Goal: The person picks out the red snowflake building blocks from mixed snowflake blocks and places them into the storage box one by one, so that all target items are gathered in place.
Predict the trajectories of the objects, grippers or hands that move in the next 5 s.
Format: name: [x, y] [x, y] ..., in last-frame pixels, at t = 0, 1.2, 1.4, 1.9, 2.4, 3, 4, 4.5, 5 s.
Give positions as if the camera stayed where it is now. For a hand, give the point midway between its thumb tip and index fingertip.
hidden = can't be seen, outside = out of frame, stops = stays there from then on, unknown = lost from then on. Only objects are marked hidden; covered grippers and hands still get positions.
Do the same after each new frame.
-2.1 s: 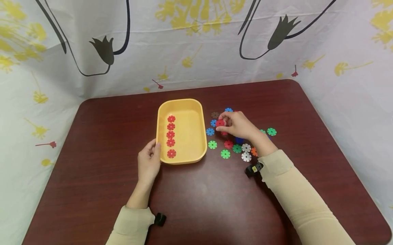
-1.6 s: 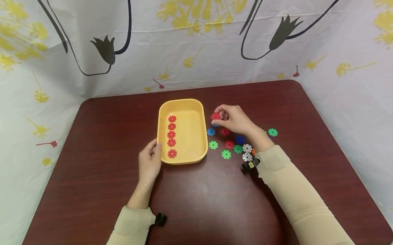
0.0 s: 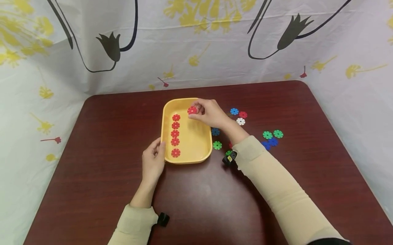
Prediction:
red snowflake block: [192, 110] [183, 110] [181, 111] [183, 115] [184, 117] stops
right hand: [193, 112] [184, 112] [183, 113] [184, 117] [186, 114] [189, 109] [212, 108] [222, 116] [227, 125]

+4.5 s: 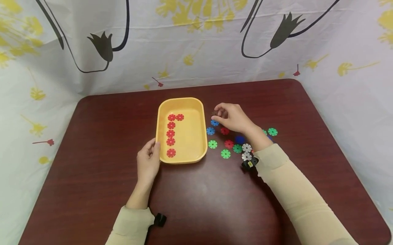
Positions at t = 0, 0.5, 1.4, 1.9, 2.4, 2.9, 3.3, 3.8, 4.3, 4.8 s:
red snowflake block: [225, 131] [225, 131] [225, 130] [226, 132] [227, 131] [226, 133] [224, 128] [219, 118] [213, 113] [206, 112]
right hand: [217, 115] [222, 124] [229, 132] [230, 133] [228, 134] [228, 135] [226, 131] [221, 120] [215, 115] [207, 114]

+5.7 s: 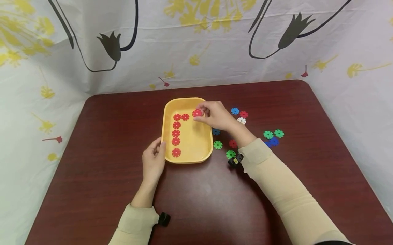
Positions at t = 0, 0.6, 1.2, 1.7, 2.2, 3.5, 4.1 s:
red snowflake block: [197, 113] [191, 113] [186, 117] [185, 122] stops
right hand: [198, 115] [192, 115] [187, 120] [187, 125] [186, 123] [209, 113] [221, 117]

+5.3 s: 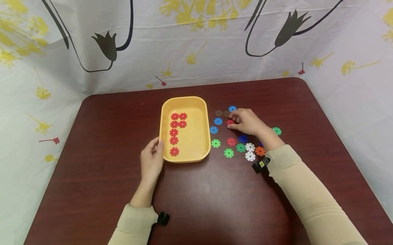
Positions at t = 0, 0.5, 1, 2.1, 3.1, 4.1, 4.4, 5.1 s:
red snowflake block: [231, 123] [230, 125] [231, 124] [221, 113] [202, 114] [189, 118] [186, 120] [182, 126]
right hand: [232, 124] [234, 126] [231, 127] [222, 114] [202, 116] [188, 121] [186, 122] [183, 130]

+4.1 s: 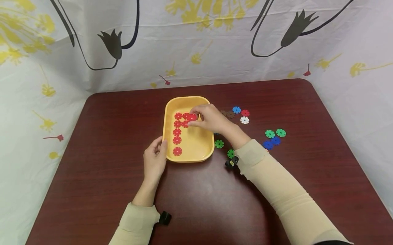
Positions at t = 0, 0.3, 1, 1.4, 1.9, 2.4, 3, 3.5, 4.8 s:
red snowflake block: [193, 117] [189, 119] [186, 126] [185, 130] stops
right hand: [192, 120] [189, 122] [186, 130] [187, 134] [184, 122] [196, 118] [208, 116] [218, 118] [230, 132]

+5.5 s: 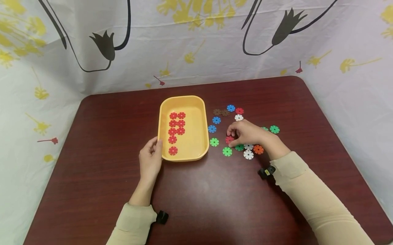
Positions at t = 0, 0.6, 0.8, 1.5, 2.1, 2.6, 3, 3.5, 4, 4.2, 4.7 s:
red snowflake block: [230, 140] [229, 135] [229, 133] [226, 123] [217, 117] [208, 117] [198, 119] [188, 123] [183, 127] [182, 130] [180, 138]
right hand: [233, 143] [232, 138] [230, 136] [227, 127] [218, 119] [209, 120] [200, 122] [189, 126] [184, 131] [184, 134] [183, 142]

